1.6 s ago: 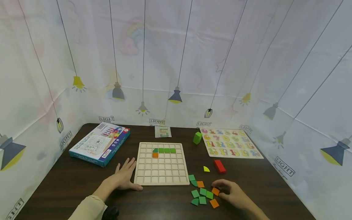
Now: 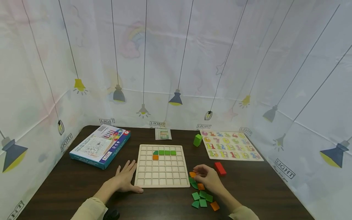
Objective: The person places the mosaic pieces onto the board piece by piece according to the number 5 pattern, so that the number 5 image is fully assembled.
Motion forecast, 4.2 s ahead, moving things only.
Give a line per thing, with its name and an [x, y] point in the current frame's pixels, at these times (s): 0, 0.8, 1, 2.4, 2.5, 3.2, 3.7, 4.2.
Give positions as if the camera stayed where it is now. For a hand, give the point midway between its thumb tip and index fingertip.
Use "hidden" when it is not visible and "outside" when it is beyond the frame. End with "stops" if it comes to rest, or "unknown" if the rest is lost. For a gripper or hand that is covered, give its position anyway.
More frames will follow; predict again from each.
orange square tile: [193, 175] [173, 165] [166, 163] [155, 162] stops
right hand: [199, 171] [179, 162] [174, 160] [163, 159] [163, 159] [174, 157] [192, 163] [201, 173]

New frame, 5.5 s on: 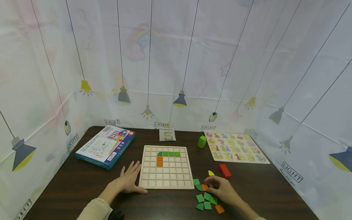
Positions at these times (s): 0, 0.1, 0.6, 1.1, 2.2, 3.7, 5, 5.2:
orange square tile: [205, 188] [205, 187] [201, 179] [187, 170] [169, 164] stops
right hand: [210, 183] [210, 183] [207, 175] [193, 166] [176, 159] [178, 158] [210, 180] [213, 185]

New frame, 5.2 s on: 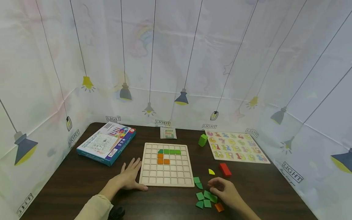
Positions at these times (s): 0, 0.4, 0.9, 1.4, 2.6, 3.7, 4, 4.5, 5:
orange square tile: [219, 207] [219, 207] [219, 207] [221, 209] [204, 182] [175, 160] stops
right hand: [213, 183] [220, 193] [226, 202] [225, 204] [209, 179] [182, 157] stops

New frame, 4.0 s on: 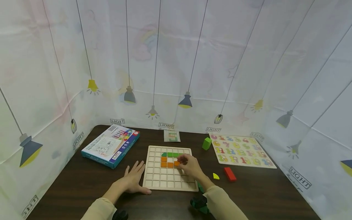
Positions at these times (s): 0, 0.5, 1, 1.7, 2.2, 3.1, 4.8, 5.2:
yellow quarter-circle tile: [216, 177] [216, 177] [216, 177] hidden hidden [216, 176] [187, 163] [183, 164]
right hand: [184, 160] [184, 162] [184, 161] [208, 164] [217, 170] [219, 173] [192, 159] [188, 160]

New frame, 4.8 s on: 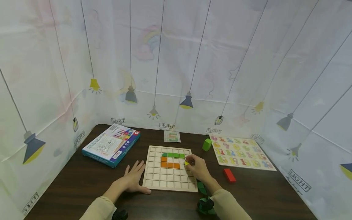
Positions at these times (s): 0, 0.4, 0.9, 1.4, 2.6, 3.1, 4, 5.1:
green square tile: [200, 185] [200, 185] [200, 185] [200, 185] [200, 185] [200, 185] [200, 183] [189, 170]
right hand: [192, 160] [188, 161] [187, 162] [189, 160] [207, 175] [208, 179] [207, 180] [196, 167]

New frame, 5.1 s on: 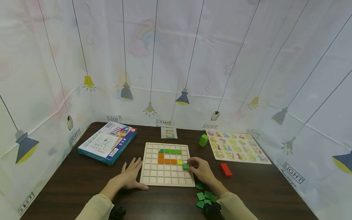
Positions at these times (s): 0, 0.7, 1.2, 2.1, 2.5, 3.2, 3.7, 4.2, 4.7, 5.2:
green square tile: [208, 194] [208, 194] [208, 194] [208, 194] [208, 194] [208, 194] [207, 191] [207, 189] [199, 178] [189, 172]
right hand: [193, 163] [188, 163] [188, 163] [204, 175] [208, 180] [211, 187] [210, 186] [210, 184] [203, 174] [194, 168]

